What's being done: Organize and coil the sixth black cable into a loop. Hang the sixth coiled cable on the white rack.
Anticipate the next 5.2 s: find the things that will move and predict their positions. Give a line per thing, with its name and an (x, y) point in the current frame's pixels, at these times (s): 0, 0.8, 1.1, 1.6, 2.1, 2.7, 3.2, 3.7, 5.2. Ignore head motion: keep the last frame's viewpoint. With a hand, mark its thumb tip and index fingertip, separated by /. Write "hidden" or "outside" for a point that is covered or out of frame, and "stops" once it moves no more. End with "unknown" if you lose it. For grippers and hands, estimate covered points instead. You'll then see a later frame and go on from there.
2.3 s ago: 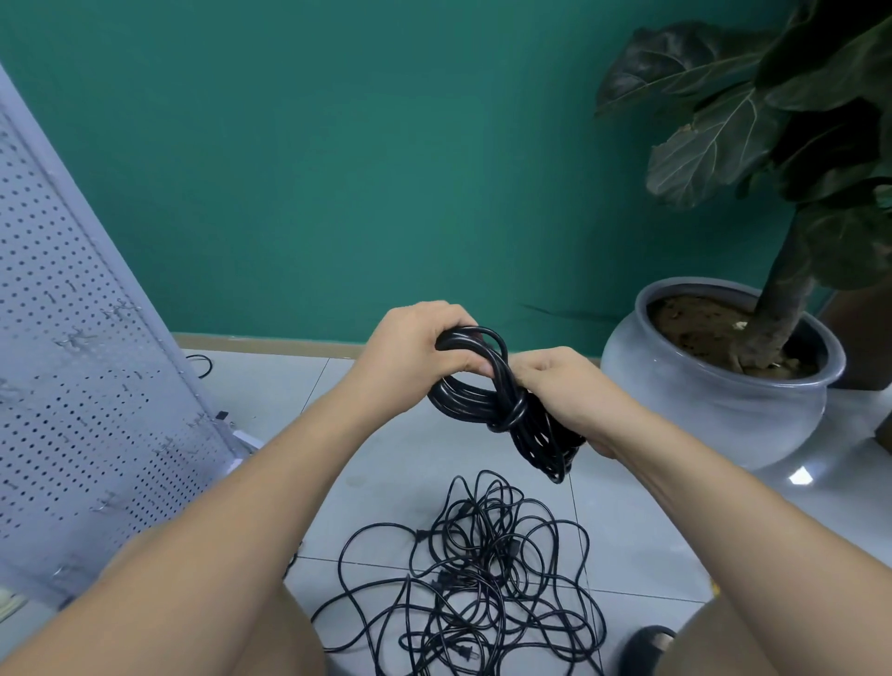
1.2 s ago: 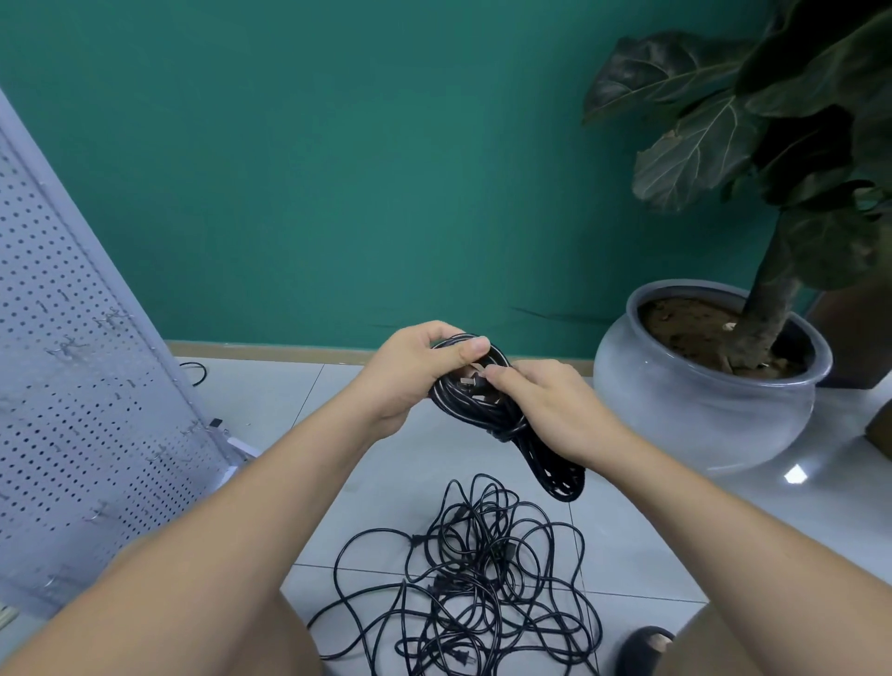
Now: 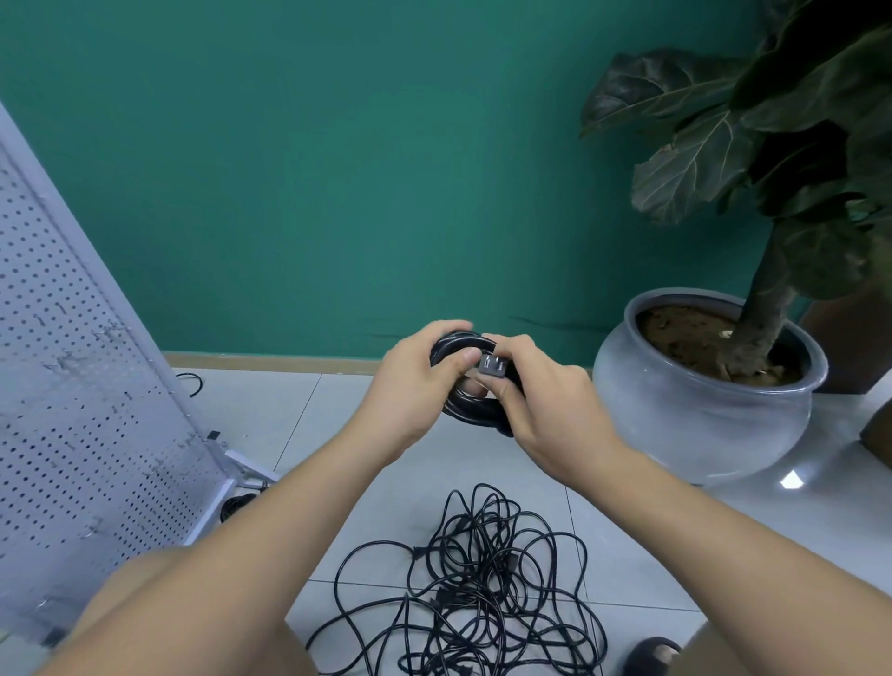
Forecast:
bundled black power cable: (481, 404) (451, 379) (390, 389) (287, 439) (300, 473) (294, 494) (306, 492) (303, 501) (343, 506)
long loose black power cable: (484, 574) (484, 574) (484, 574) (484, 574) (484, 574) (484, 574) (484, 574) (484, 574) (461, 597)
left hand: (470, 350)/(470, 323) (449, 313)/(440, 319) (391, 358)/(382, 316) (278, 444)/(283, 433) (285, 513)/(291, 491) (293, 511)/(293, 506) (310, 502)/(313, 513) (310, 513)/(300, 536) (419, 549)/(412, 546)
right hand: (490, 372)/(488, 350) (473, 322)/(467, 314) (399, 336)/(413, 333) (280, 438)/(260, 443) (292, 448)/(288, 494) (297, 524)/(303, 510) (320, 514)/(332, 488) (319, 520)/(328, 490) (431, 525)/(427, 524)

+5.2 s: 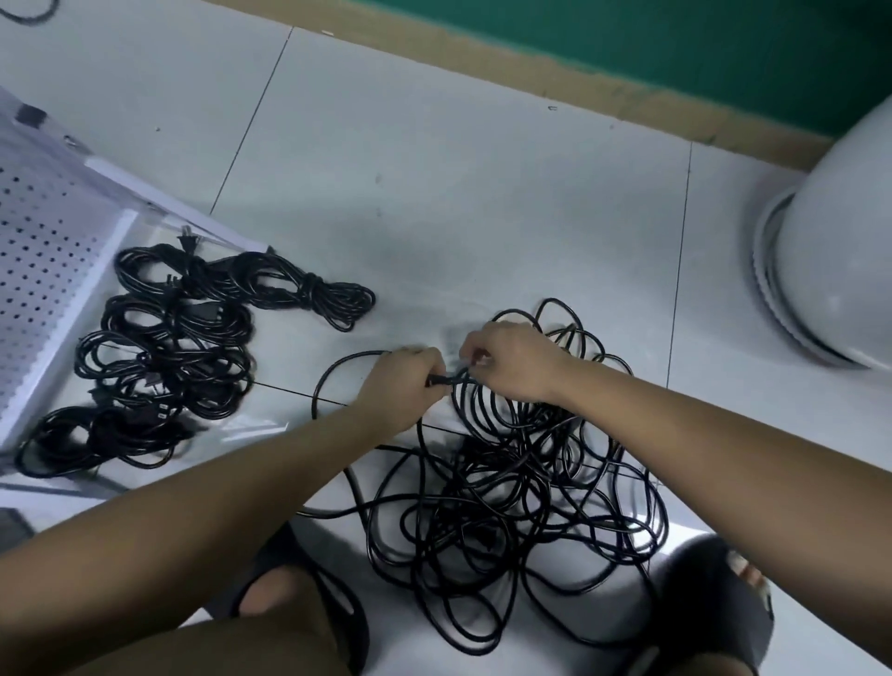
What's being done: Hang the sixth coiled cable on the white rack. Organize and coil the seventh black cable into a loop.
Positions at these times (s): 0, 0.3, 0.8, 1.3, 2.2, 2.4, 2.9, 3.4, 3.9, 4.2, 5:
long loose black power cable: (495, 453) (513, 444) hidden hidden hidden hidden hidden hidden hidden hidden hidden
left hand: (446, 387)/(436, 379) (478, 349)/(463, 331) (818, 49)/outside unknown
right hand: (474, 368)/(465, 359) (490, 344)/(489, 350) (873, 53)/(868, 81) unknown

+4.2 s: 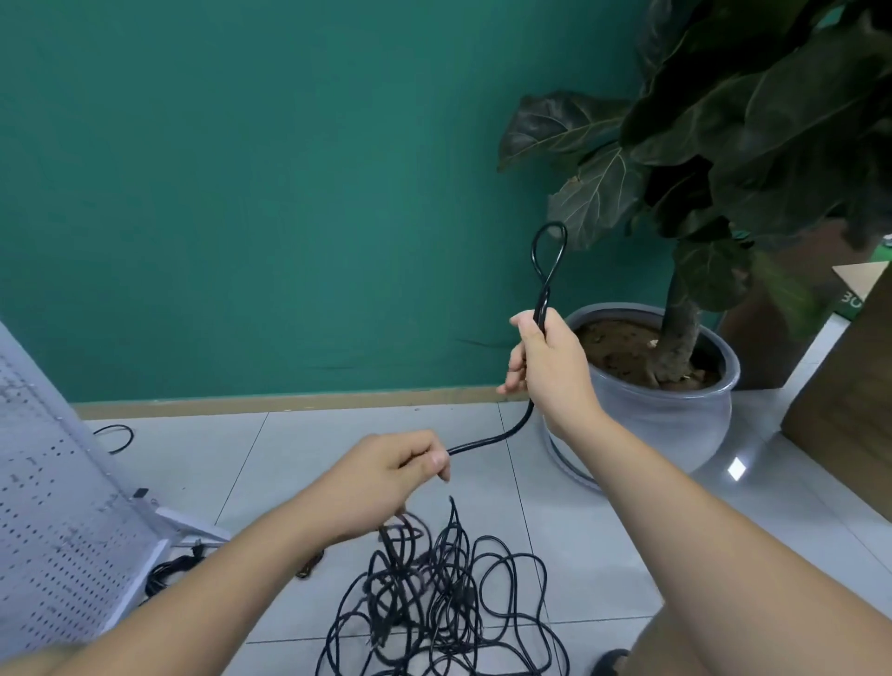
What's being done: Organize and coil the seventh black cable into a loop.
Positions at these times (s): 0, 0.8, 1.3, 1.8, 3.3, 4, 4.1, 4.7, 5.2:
long loose black power cable: (539, 318) (500, 387) (495, 405) (531, 401) (411, 429) (406, 424) (410, 422) (495, 355) (504, 349)
left hand: (439, 454)/(441, 478) (480, 526)/(460, 562) (442, 434)/(406, 449) (400, 438)/(364, 478) (399, 368)/(385, 390) (420, 318)/(392, 353) (416, 309)/(389, 346) (479, 476)/(463, 479) (474, 522)/(424, 527)
right hand: (526, 322)/(515, 331) (503, 315)/(496, 336) (501, 325)/(518, 360) (535, 310)/(538, 338) (407, 462)/(413, 474) (371, 454)/(387, 480) (374, 441)/(402, 472) (460, 348)/(479, 412) (469, 338)/(488, 399)

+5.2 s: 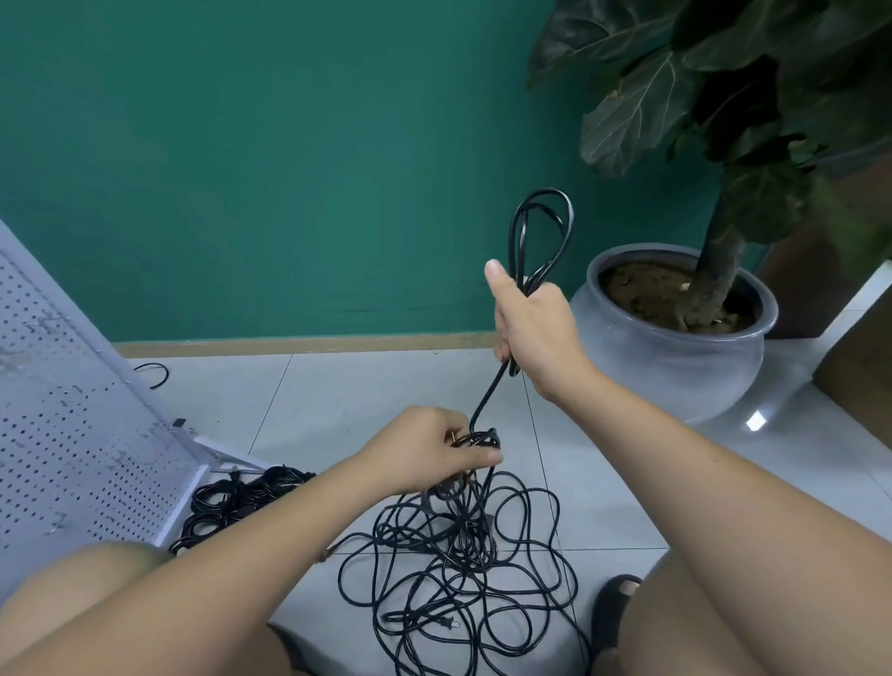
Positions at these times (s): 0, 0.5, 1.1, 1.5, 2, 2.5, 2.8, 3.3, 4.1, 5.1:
long loose black power cable: (530, 279) (536, 269) (560, 262) (533, 267) (426, 353) (420, 373) (415, 371) (415, 355) (539, 281) (446, 347)
left hand: (493, 450)/(445, 454) (475, 448)/(452, 413) (493, 419)/(502, 439) (495, 409)/(466, 438) (416, 299)/(383, 303) (417, 276)/(396, 279) (420, 258)/(405, 272) (397, 231)/(407, 247) (521, 431)/(530, 445) (414, 291)/(392, 295)
right hand: (493, 266)/(511, 330) (496, 254)/(520, 315) (518, 248)/(547, 295) (505, 258)/(539, 307) (386, 367)/(426, 403) (385, 419)/(379, 378) (390, 414)/(412, 425) (380, 381)/(404, 427) (487, 273)/(521, 327) (451, 302)/(441, 385)

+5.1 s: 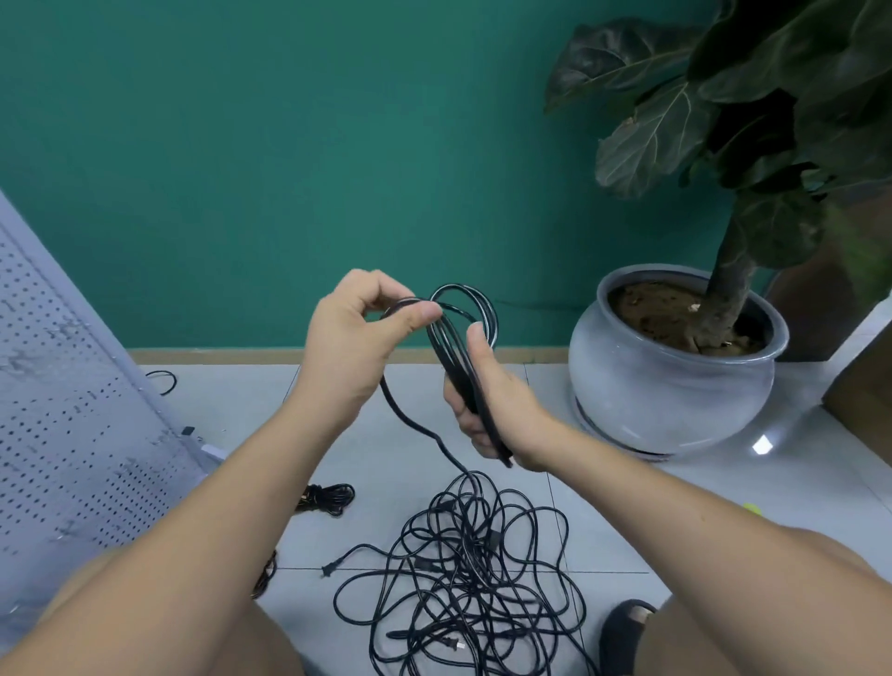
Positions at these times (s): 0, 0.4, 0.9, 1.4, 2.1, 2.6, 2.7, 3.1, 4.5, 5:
long loose black power cable: (467, 365) (435, 386) (437, 394) (436, 385) (500, 318) (582, 279) (591, 274) (531, 306) (428, 408) (437, 409)
left hand: (437, 309)/(415, 313) (427, 302)/(404, 314) (437, 305)/(410, 308) (440, 256)/(431, 301) (439, 297)/(471, 332) (551, 472)/(557, 501) (549, 468)/(544, 502) (506, 380)/(482, 392) (430, 276)/(422, 340) (444, 258)/(435, 293)
right hand: (472, 321)/(460, 402) (394, 417)/(444, 435) (414, 427)/(442, 435) (393, 428)/(429, 432) (454, 340)/(469, 380) (531, 289)/(552, 325) (545, 282)/(565, 319) (506, 319)/(519, 356) (414, 430)/(398, 377) (398, 461)/(416, 461)

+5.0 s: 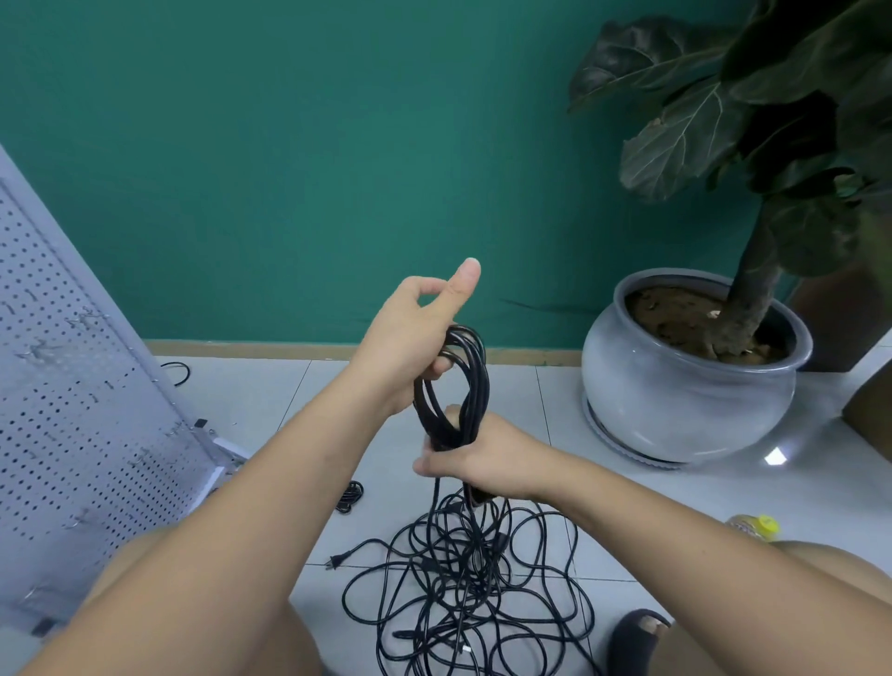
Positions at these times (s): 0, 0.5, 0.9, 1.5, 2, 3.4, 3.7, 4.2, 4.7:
long loose black power cable: (457, 411) (465, 379) (554, 310) (613, 282) (505, 356) (479, 403) (468, 387) (526, 338) (557, 312)
left hand: (470, 259)/(458, 294) (436, 253)/(455, 278) (514, 417)/(542, 439) (542, 473)/(503, 496) (463, 326)/(457, 338) (499, 343)/(488, 294) (472, 317)/(452, 273) (473, 355)/(503, 371) (505, 468)/(483, 442)
right hand: (416, 463)/(434, 463) (440, 413)/(474, 418) (507, 324)/(523, 367) (581, 296)/(605, 319) (462, 339)/(486, 387) (426, 449)/(425, 424) (443, 430)/(475, 427) (480, 357)/(488, 386) (509, 331)/(537, 369)

